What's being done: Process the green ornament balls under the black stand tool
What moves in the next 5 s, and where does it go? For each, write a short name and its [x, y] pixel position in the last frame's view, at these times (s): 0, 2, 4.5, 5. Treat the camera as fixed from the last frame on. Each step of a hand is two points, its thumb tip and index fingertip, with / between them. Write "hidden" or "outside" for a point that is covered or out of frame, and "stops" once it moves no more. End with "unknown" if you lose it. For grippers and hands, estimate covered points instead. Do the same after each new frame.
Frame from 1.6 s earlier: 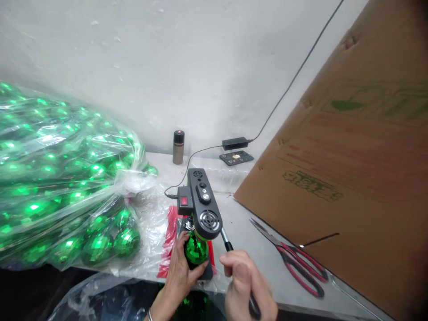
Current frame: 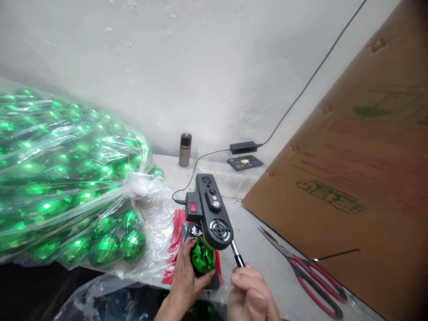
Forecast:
green faceted ornament ball: hidden hidden [179, 261] [193, 257]
clear plastic bag of green ornaments: [72, 181] [39, 175] [81, 178] [81, 178]
left hand: [207, 268]/[193, 243] [47, 221]/outside [175, 258]/[171, 246] [199, 262]/[183, 240]

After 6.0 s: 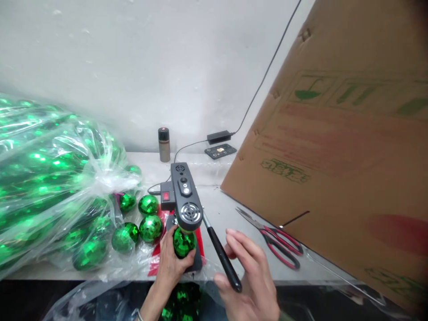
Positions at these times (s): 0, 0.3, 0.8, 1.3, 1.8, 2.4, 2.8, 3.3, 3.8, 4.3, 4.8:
green faceted ornament ball: [185, 242] [186, 243] [187, 243] [187, 242] [187, 242] [187, 242] [183, 255] hidden hidden hidden hidden
green faceted ornament ball: [151, 229] [151, 229] [151, 229] [151, 229] [151, 229] [151, 229] [151, 229] [154, 228] [161, 232] [179, 239] [186, 242]
black lever handle of the stand tool: [223, 258] [223, 259] [222, 263] [220, 262] [221, 263] [210, 264] [224, 254] [220, 261] [224, 255] stops
left hand: [189, 248]/[176, 227] [190, 249]/[177, 228] [191, 250]/[178, 229] [191, 249]/[178, 227] [191, 248]/[179, 227] [190, 248]/[178, 227] [188, 266]/[175, 241] [156, 214]/[150, 217] [157, 227]/[152, 218] [183, 245]/[169, 228] [191, 247]/[179, 228]
right hand: [217, 272]/[227, 236] [212, 261]/[199, 250] [217, 264]/[198, 262] [219, 260]/[199, 264] [220, 259]/[200, 262] [213, 268]/[196, 266] [221, 232]/[202, 247] [215, 244]/[198, 253] [217, 231]/[200, 248] [214, 238]/[200, 252] [216, 241]/[200, 253]

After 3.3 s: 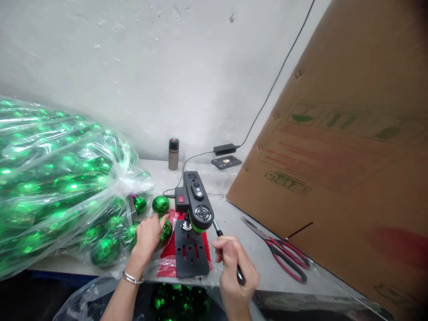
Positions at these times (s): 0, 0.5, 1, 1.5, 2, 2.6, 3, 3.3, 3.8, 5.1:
green faceted ornament ball: [163, 231] [170, 235] [186, 244] [192, 248] [194, 249] [194, 249] [194, 249] [194, 248] [195, 248] hidden
black lever handle of the stand tool: [230, 257] [235, 250] [233, 253] [234, 254] [232, 262] [232, 263] [232, 263] [231, 263] [231, 261] [231, 257]
left hand: [165, 218]/[159, 221] [167, 229]/[160, 221] [190, 250]/[177, 233] [197, 253]/[186, 233] [198, 255]/[184, 234] [198, 256]/[184, 234] [197, 255]/[184, 234] [196, 255]/[184, 233] [197, 253]/[185, 233] [162, 205]/[158, 200]
right hand: [226, 241]/[210, 249] [229, 227]/[213, 243] [226, 234]/[213, 246] [227, 236]/[213, 247] [228, 250]/[211, 254] [233, 255]/[210, 258] [234, 256]/[212, 258] [234, 257]/[212, 259] [234, 255]/[214, 255] [226, 242]/[212, 254]

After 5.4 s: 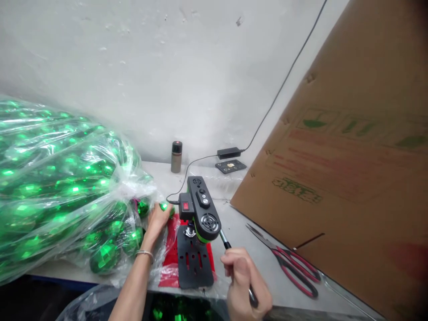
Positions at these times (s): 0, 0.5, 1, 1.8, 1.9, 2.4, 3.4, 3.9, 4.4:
green faceted ornament ball: [165, 210] [185, 250] [193, 255] [197, 254] stops
black lever handle of the stand tool: [240, 271] [245, 264] [244, 267] [244, 271] [243, 272] [240, 272] [237, 272] [232, 264] [240, 260]
left hand: [169, 204]/[163, 205] [186, 253]/[174, 235] [192, 262]/[182, 241] [202, 262]/[187, 239] [201, 262]/[187, 239] [201, 263]/[186, 239] [203, 262]/[188, 239] stops
right hand: [236, 256]/[219, 265] [240, 241]/[222, 257] [239, 247]/[224, 262] [239, 256]/[222, 266] [239, 259]/[221, 268] [241, 267]/[219, 269] [244, 274]/[220, 277] [238, 274]/[221, 278] [235, 243]/[222, 257]

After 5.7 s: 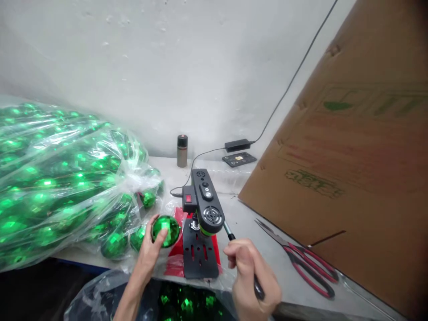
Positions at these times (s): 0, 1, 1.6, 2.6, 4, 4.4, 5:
green faceted ornament ball: [165, 231] [186, 244] [195, 247] [202, 250] [204, 250] [205, 248] [206, 264]
black lever handle of the stand tool: [245, 265] [247, 264] [247, 264] [242, 265] [239, 265] [236, 263] [246, 264]
left hand: [162, 224]/[157, 216] [191, 245]/[177, 231] [199, 254]/[186, 232] [209, 261]/[195, 233] [210, 260]/[196, 232] [211, 261]/[197, 233] [207, 300]/[190, 255]
right hand: [237, 245]/[224, 259] [237, 246]/[225, 258] [237, 244]/[224, 257] [242, 258]/[222, 264] [246, 271]/[221, 272] [242, 273]/[220, 274] [238, 243]/[225, 259]

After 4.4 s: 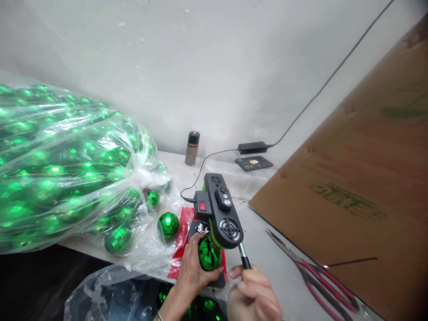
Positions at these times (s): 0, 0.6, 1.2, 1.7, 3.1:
green faceted ornament ball: [210, 254] [210, 271] hidden hidden hidden
green faceted ornament ball: [168, 226] [168, 226] [175, 228] [200, 251] [207, 255]
black lever handle of the stand tool: [253, 284] [273, 293] [268, 294] [277, 291] [267, 297]
left hand: [215, 268]/[203, 237] [209, 308]/[194, 259] [180, 228]/[167, 214] [201, 259]/[190, 232] [211, 266]/[202, 236]
right hand: [261, 299]/[232, 293] [264, 266]/[244, 280] [261, 276]/[242, 286] [265, 265]/[247, 279] [261, 284]/[239, 285]

